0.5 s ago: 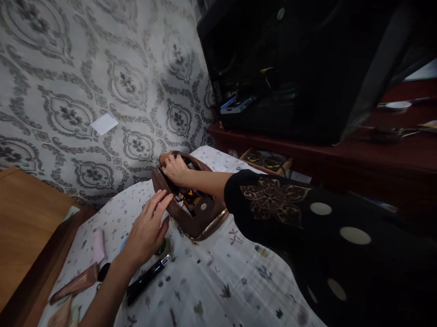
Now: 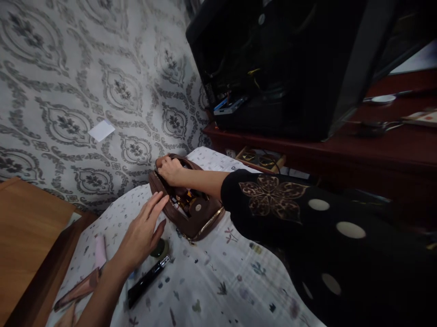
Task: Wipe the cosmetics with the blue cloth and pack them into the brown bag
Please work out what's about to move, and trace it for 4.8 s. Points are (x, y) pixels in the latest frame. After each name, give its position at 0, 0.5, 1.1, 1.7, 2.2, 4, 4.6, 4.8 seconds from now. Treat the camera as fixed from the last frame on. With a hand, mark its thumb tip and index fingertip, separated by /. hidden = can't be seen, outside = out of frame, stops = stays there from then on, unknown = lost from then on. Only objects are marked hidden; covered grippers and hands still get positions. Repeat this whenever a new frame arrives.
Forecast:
small jar with pale yellow lid: hidden hidden hidden (97, 312) (104, 308) hidden hidden (200, 294)
left hand: (162, 218)/(169, 196) (164, 220)/(168, 196) (132, 275)/(135, 260) (130, 270)/(138, 257) (99, 276)/(104, 266) (175, 184)/(174, 190) (166, 223)/(176, 223) (148, 250)/(154, 245)
right hand: (165, 175)/(162, 173) (166, 202)/(170, 202) unknown

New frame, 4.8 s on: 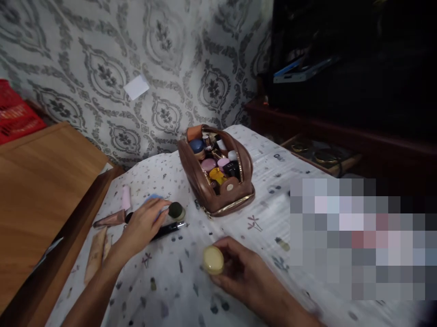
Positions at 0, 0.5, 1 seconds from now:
small jar with pale yellow lid: (213, 261) (183, 240) hidden
round jar with dark green lid: (176, 212) (175, 212) (170, 223)
left hand: (170, 210)/(175, 207) (176, 213)/(175, 203) (168, 228)/(170, 212)
right hand: (209, 273)/(208, 259) (187, 246)/(185, 239) (171, 239)/(172, 214)

